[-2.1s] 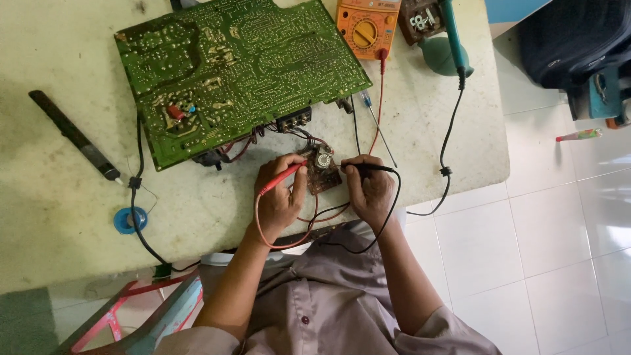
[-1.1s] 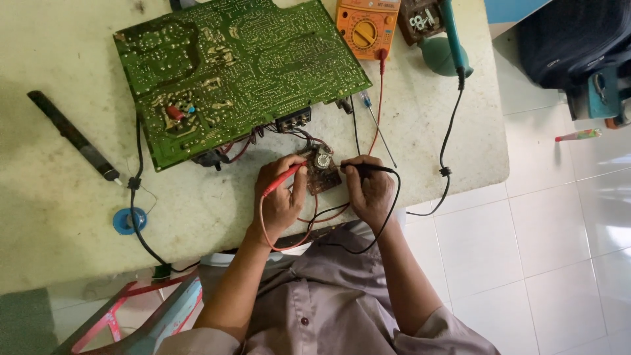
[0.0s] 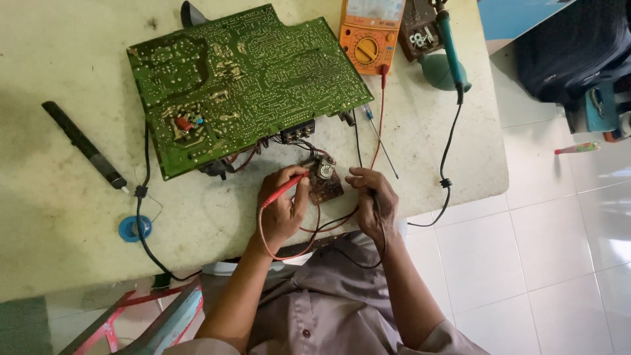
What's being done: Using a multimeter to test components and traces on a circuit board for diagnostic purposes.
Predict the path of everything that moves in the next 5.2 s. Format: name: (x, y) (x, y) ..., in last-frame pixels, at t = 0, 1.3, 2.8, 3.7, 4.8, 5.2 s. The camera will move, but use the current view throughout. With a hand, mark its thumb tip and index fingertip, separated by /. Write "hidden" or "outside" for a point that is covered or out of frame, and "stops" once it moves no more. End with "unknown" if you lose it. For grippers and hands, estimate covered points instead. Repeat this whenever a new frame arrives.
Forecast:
red multimeter probe: (285, 187) (263, 193) (266, 204) (285, 195) stops
black multimeter probe: (371, 189) (350, 201) (344, 201) (367, 185) (346, 186) (347, 186)
small brown and green circuit board: (323, 180) (331, 164) (315, 185) (323, 177) stops
left hand: (306, 179)/(305, 174) (283, 182)/(280, 171) (288, 188)/(285, 181) (309, 183)/(307, 175) stops
right hand: (363, 184)/(354, 186) (341, 188)/(329, 192) (315, 199)/(327, 162) (360, 176)/(359, 165) (334, 186)/(340, 182) (334, 185)/(338, 181)

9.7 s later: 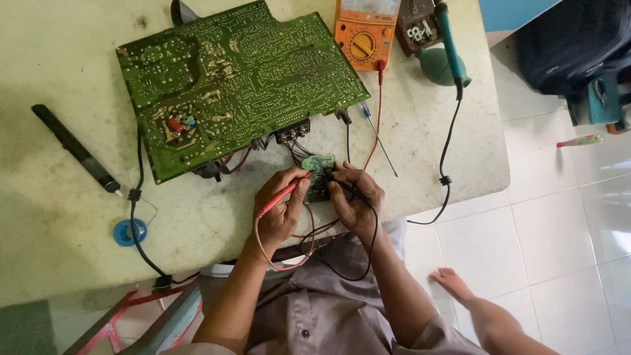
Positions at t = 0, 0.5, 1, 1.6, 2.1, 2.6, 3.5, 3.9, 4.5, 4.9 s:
black multimeter probe: (346, 185) (346, 185) (346, 186) (346, 185) (359, 181) (364, 183) (363, 181) (362, 183) (354, 181) (352, 184)
right hand: (332, 182)/(336, 179) (332, 182)/(336, 179) (333, 182)/(336, 179) (332, 182)/(336, 179) (344, 176)/(347, 173) (352, 176)/(354, 171) (349, 178)/(353, 174) (349, 178)/(352, 176) (339, 177)/(343, 176) (338, 180)/(342, 177)

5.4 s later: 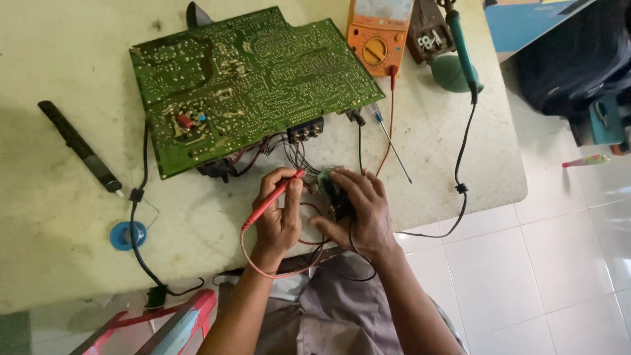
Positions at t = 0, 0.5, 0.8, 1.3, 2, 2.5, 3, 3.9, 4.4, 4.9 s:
red multimeter probe: (273, 197) (261, 199) (270, 197) (278, 194) (284, 194) (287, 194) (288, 194) (327, 159) (332, 158) (340, 165)
black multimeter probe: (353, 211) (357, 200) (367, 196) (371, 193) (396, 178) (387, 170) (383, 173) (377, 170) (377, 171) (372, 176)
small brown and green circuit board: (335, 194) (325, 183) (331, 181) (336, 183) (336, 184) (336, 184) (336, 184) (344, 188) (344, 191) (348, 195)
left hand: (295, 182)/(295, 172) (283, 181)/(280, 170) (295, 181)/(292, 171) (309, 185)/(303, 173) (314, 187)/(309, 177) (316, 187)/(312, 176) (317, 188)/(313, 176) (347, 165)/(341, 162) (347, 166)/(340, 166) (359, 170)/(349, 168)
right hand: (311, 220)/(331, 174) (331, 182)/(339, 168) (328, 196)/(346, 176) (330, 198)/(348, 174) (389, 181)/(399, 170) (376, 173)/(386, 161) (371, 177)/(379, 164) (367, 175)/(377, 153) (367, 175)/(376, 154) (363, 181)/(370, 159)

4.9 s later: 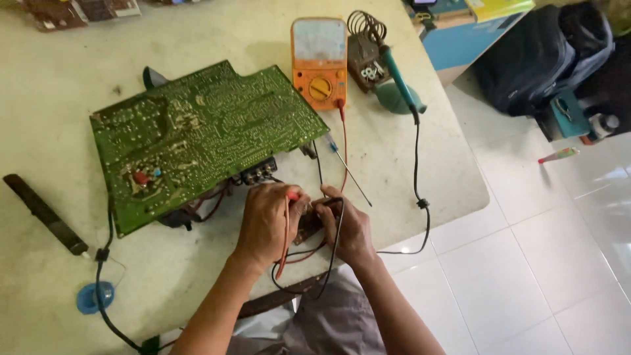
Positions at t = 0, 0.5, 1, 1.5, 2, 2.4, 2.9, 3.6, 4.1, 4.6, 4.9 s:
red multimeter probe: (293, 196) (292, 191) (288, 188) (298, 195) (287, 189) (283, 188) (292, 191) (287, 187) (286, 191) (285, 197) (283, 196)

